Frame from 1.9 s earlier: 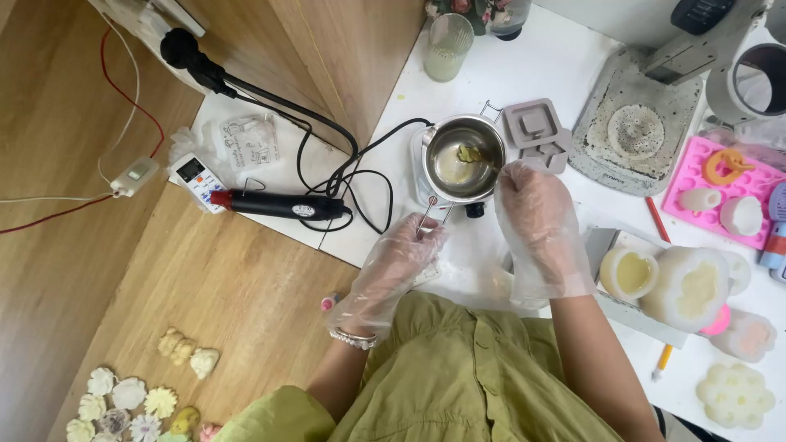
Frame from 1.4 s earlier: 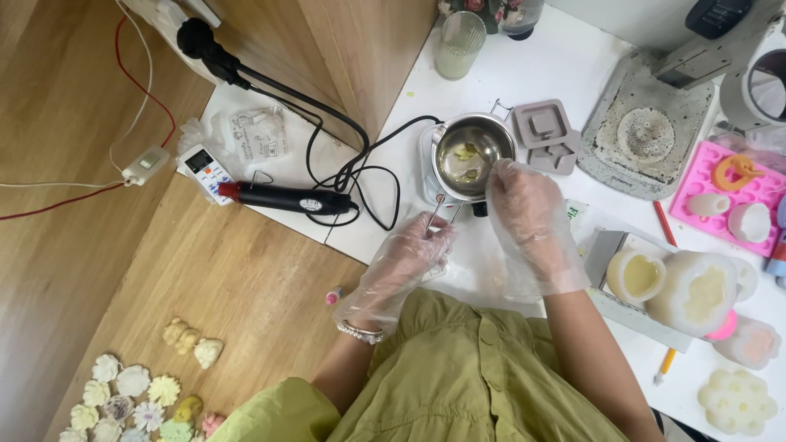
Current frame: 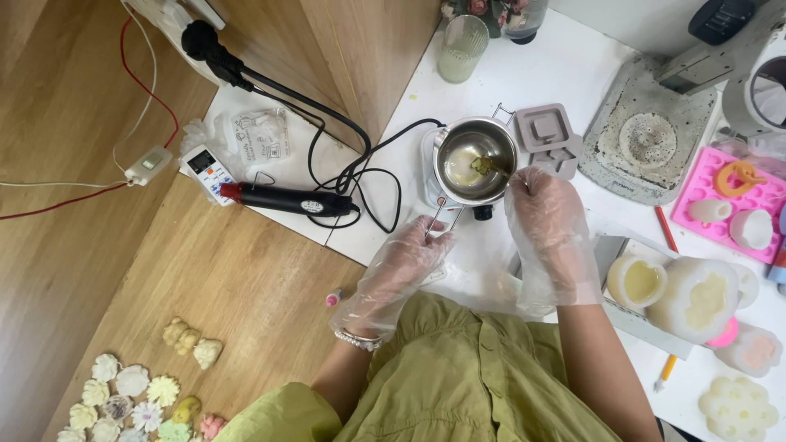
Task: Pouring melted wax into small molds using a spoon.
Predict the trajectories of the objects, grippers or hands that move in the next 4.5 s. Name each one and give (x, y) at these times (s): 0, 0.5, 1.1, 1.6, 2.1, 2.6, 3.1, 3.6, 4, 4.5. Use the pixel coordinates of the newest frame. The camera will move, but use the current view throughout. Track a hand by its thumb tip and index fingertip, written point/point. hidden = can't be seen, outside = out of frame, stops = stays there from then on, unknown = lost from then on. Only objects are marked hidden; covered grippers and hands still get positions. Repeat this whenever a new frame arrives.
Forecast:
gold metal spoon: (500, 172) (506, 163) (499, 177) (483, 184) (507, 164) (497, 177) (495, 172) (482, 186) (483, 184) (500, 173)
left hand: (453, 241)/(447, 237) (455, 243)/(449, 232) (453, 237)/(443, 222) (432, 219)/(416, 211) (427, 221)/(411, 211) (433, 224)/(416, 212) (436, 226)/(422, 214) (436, 228)/(426, 220) (446, 233)/(435, 222) (448, 235)/(440, 230)
right hand: (516, 181)/(515, 183) (521, 176)/(520, 178) (513, 181)/(511, 187) (504, 185)/(503, 192) (531, 171)/(527, 173) (519, 179)/(520, 186) (520, 176)/(517, 188) (501, 197)/(518, 220) (503, 205)/(519, 229) (532, 186)/(523, 207)

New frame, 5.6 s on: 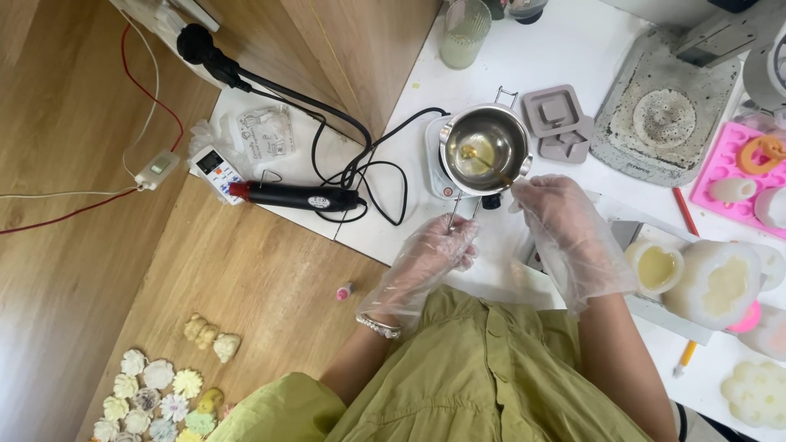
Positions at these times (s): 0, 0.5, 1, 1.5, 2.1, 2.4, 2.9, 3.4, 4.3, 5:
gold metal spoon: (489, 166) (503, 151) (493, 164) (483, 163) (482, 158) (476, 158) (470, 169) (482, 164) (501, 166) (484, 165)
left hand: (476, 226)/(476, 233) (460, 208)/(466, 216) (460, 207)/(467, 221) (471, 226)/(462, 226) (471, 223)/(460, 210) (471, 228)/(460, 213) (473, 228)/(467, 229) (471, 227)/(465, 221) (464, 219)/(468, 219) (473, 221)/(467, 222)
right hand: (515, 189)/(514, 206) (523, 174)/(519, 191) (523, 182)/(524, 199) (511, 192)/(528, 210) (503, 211)/(507, 198) (488, 216)/(491, 187) (513, 202)/(507, 185) (514, 205)/(518, 189) (521, 189)/(537, 210) (491, 196)/(496, 202)

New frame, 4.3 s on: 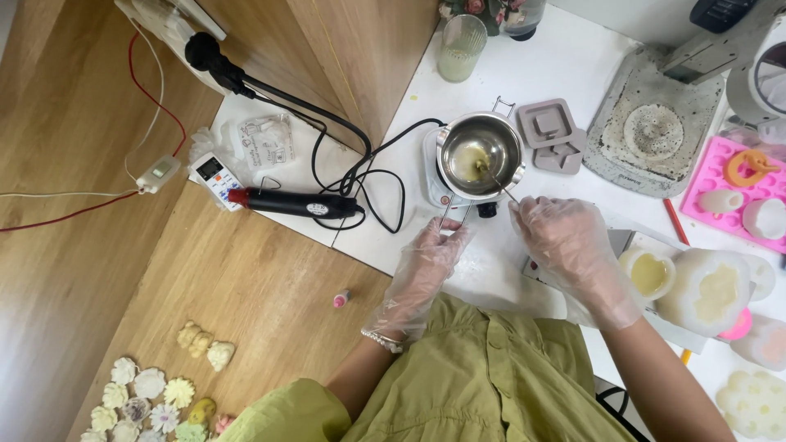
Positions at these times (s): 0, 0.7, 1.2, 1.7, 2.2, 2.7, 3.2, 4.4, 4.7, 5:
small steel melting pot with wire handle: (479, 156) (482, 160) (480, 160) (483, 159) (489, 159) (495, 163) (495, 162) (496, 164) stops
gold metal spoon: (497, 183) (481, 182) (493, 175) (494, 179) (515, 187) (520, 191) (519, 190) (522, 192) (520, 197) (520, 200)
right hand: (517, 206)/(532, 227) (488, 212)/(492, 218) (508, 200)/(502, 198) (518, 199)/(514, 204) (546, 200)/(540, 211) (553, 202)/(551, 214) (555, 228)/(564, 208) (562, 232)/(567, 218) (571, 239)/(559, 211) (568, 242)/(561, 216)

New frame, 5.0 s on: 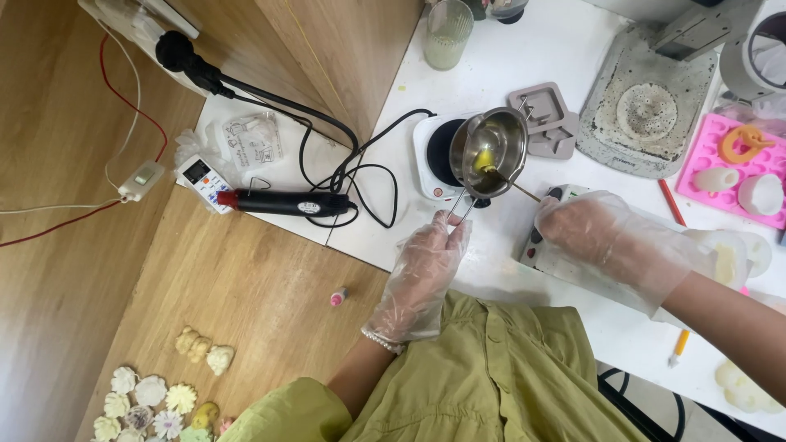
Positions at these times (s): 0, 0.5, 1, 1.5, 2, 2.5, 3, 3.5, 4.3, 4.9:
gold metal spoon: (513, 184) (513, 188) (512, 183) (511, 179) (511, 175) (510, 177) (511, 175) (515, 168) stops
right hand: (564, 223)/(555, 198) (551, 213)/(558, 228) (548, 211)/(546, 204) (551, 192)/(536, 198) (536, 179)/(536, 194) (535, 176)/(535, 204) (535, 184)/(543, 202) (539, 177)/(538, 197) (548, 161)/(566, 190) (542, 177)/(563, 195)

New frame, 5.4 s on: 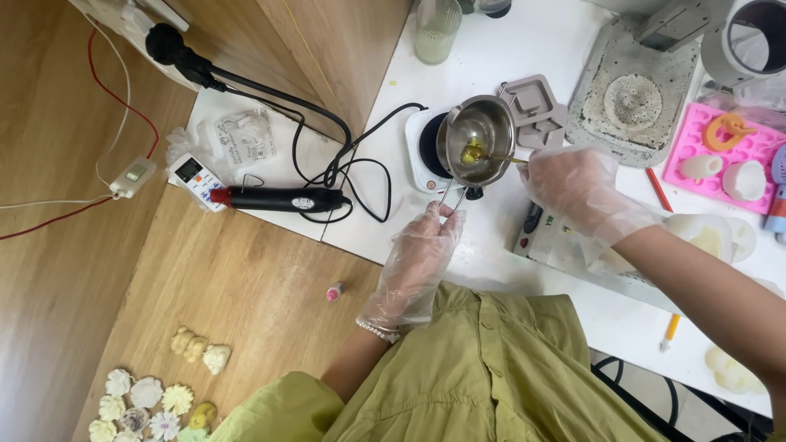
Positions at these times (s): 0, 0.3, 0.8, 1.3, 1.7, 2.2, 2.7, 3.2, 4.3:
small steel melting pot with wire handle: (476, 140) (478, 141) (479, 143) (479, 136) (475, 138) (463, 135) (465, 137) (463, 150) (463, 150)
gold metal spoon: (501, 157) (505, 152) (501, 157) (491, 174) (508, 147) (510, 139) (508, 151) (502, 149) (442, 218)
left hand: (457, 217)/(456, 225) (456, 218)/(455, 225) (459, 215)/(455, 223) (459, 215)/(456, 223) (457, 215)/(455, 224) (460, 211)/(453, 218) (462, 214)/(449, 209) (458, 217)/(437, 206) (395, 319)/(365, 282)
right hand: (534, 177)/(557, 177) (544, 181)/(561, 175) (540, 166)/(559, 168) (525, 198)/(539, 180) (540, 172)/(533, 172) (539, 156)/(527, 167) (538, 171)/(532, 176) (533, 162)/(521, 177) (464, 238)/(458, 243)

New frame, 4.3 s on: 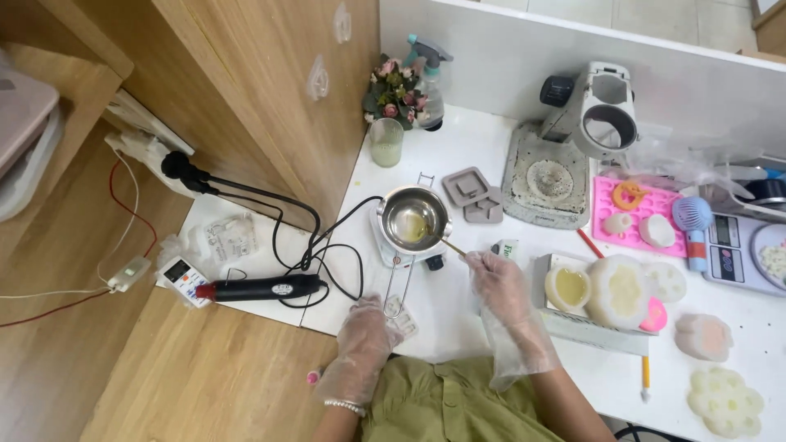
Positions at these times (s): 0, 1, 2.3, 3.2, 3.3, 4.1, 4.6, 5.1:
gold metal spoon: (447, 243) (497, 192) (493, 183) (495, 181) (489, 181) (494, 192) stops
small white multi-cavity silicone mold: (397, 322) (372, 250) (428, 269) (454, 271) (456, 270) (428, 261) stops
left hand: (398, 342)/(370, 304) (380, 264)/(366, 249) (413, 244)/(419, 239) (444, 246)/(446, 246) (444, 246)/(446, 242) (415, 234)/(425, 231) (412, 241)/(415, 232) (413, 236)/(418, 234)
right hand: (468, 264)/(463, 268) (524, 203)/(518, 199) (519, 190)/(512, 183) (520, 187)/(514, 183) (519, 188)/(514, 183) (525, 196)/(517, 191) (527, 192)/(520, 186) (526, 189)/(519, 185)

